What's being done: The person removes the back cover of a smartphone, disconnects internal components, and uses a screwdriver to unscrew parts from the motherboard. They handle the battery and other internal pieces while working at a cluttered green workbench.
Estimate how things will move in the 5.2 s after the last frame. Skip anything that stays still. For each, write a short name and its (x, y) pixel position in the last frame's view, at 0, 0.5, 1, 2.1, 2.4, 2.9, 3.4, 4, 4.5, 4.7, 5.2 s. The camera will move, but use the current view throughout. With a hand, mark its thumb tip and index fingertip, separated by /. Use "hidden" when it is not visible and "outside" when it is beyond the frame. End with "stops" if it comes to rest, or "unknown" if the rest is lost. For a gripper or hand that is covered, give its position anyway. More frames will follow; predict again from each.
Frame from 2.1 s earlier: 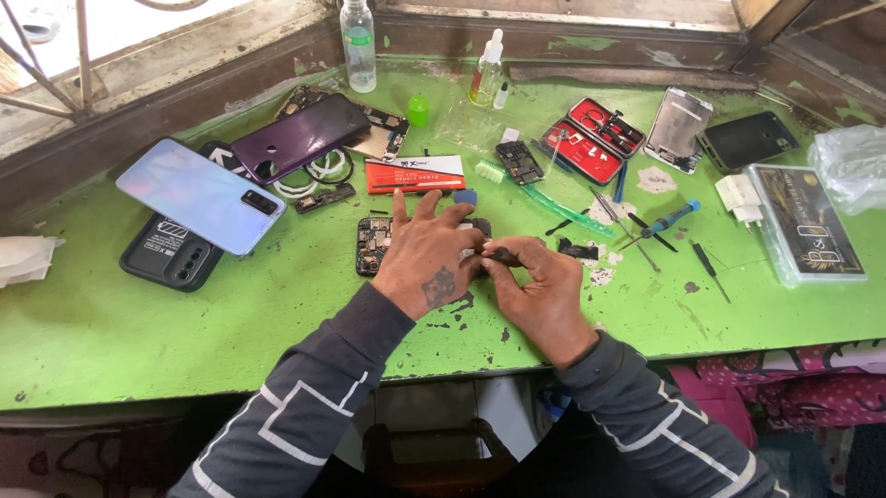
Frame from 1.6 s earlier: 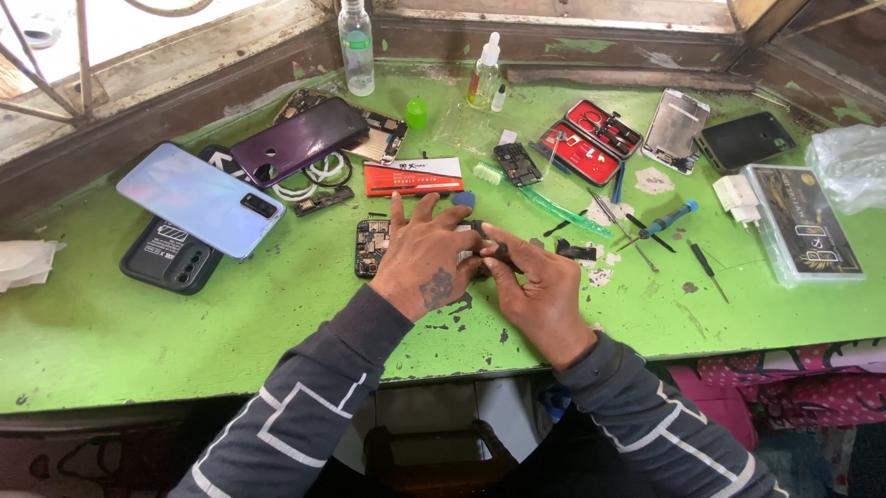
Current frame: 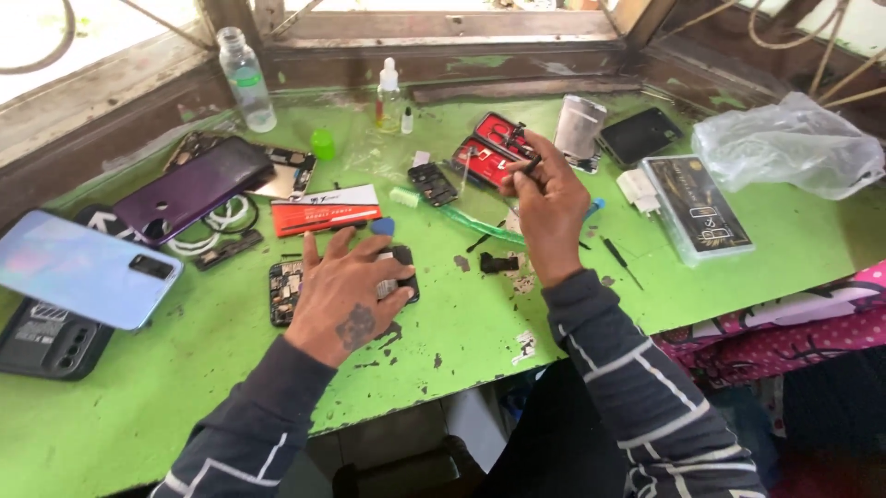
small black screwdriver: (526, 167) (528, 151) (530, 150) (422, 254) (417, 255) (409, 255) (401, 261) (403, 261) (407, 260) (410, 257) (441, 229)
right hand: (523, 178)/(530, 135) (529, 158)/(534, 117) (530, 157)/(538, 114) (414, 261)/(408, 242) (409, 263)/(403, 244) (406, 261)/(393, 230) (407, 263)/(386, 232) (408, 270)/(388, 235) (415, 264)/(399, 214) (415, 264)/(401, 214) (442, 238)/(438, 181)

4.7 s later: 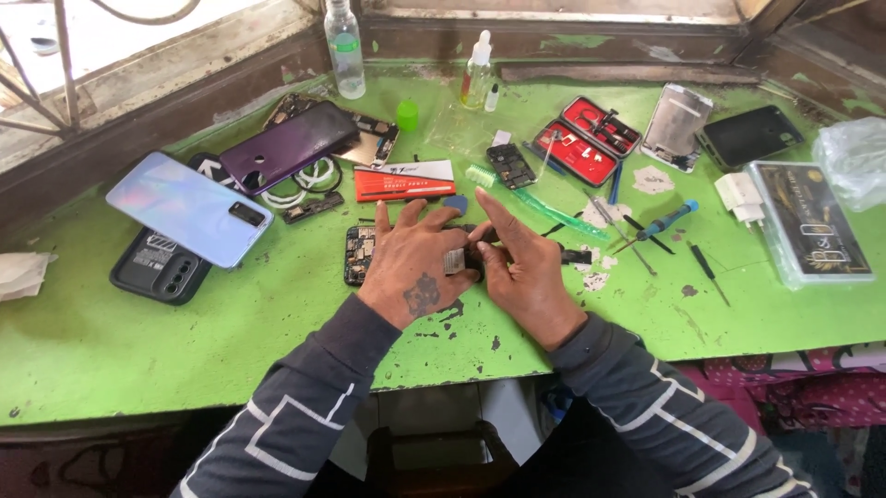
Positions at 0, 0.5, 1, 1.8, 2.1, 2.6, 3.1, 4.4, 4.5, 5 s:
small black screwdriver: (482, 237) (517, 212) (635, 143) (628, 144) (581, 159) (486, 198) (477, 198) (465, 205) stops
right hand: (485, 244)/(480, 192) (515, 222)/(521, 162) (630, 152)/(669, 97) (624, 155)/(661, 97) (578, 169)/(602, 110) (484, 205)/(478, 176) (477, 205)/(471, 180) (470, 215)/(456, 171) (473, 214)/(461, 165) (473, 215)/(460, 188)

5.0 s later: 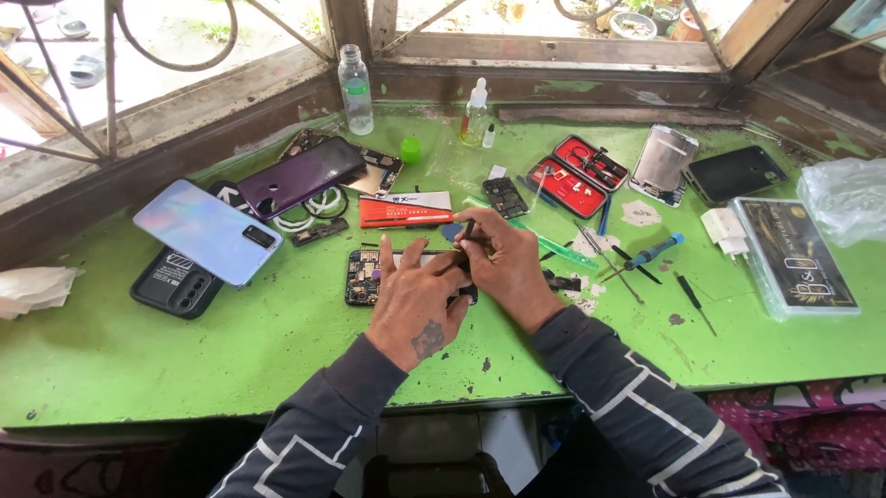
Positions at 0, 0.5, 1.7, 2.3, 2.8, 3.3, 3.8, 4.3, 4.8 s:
small black screwdriver: (467, 232) (588, 169) (564, 211) (503, 295) (509, 299) stops
metal tweezers: (590, 238) (590, 238) (590, 238) (590, 238) (583, 234) (555, 243) (538, 246) (523, 287) (506, 337)
thin black pry stick: (547, 256) (547, 256) (547, 256) (547, 256) (547, 256) (547, 256) (527, 253) (512, 240) (522, 244)
right hand: (468, 242)/(456, 217) (584, 176)/(600, 144) (562, 213)/(568, 167) (513, 294)/(504, 277) (577, 265)/(564, 258) (559, 251)/(544, 248) (545, 249)/(546, 252) (530, 231)/(531, 238) (488, 332)/(485, 330)

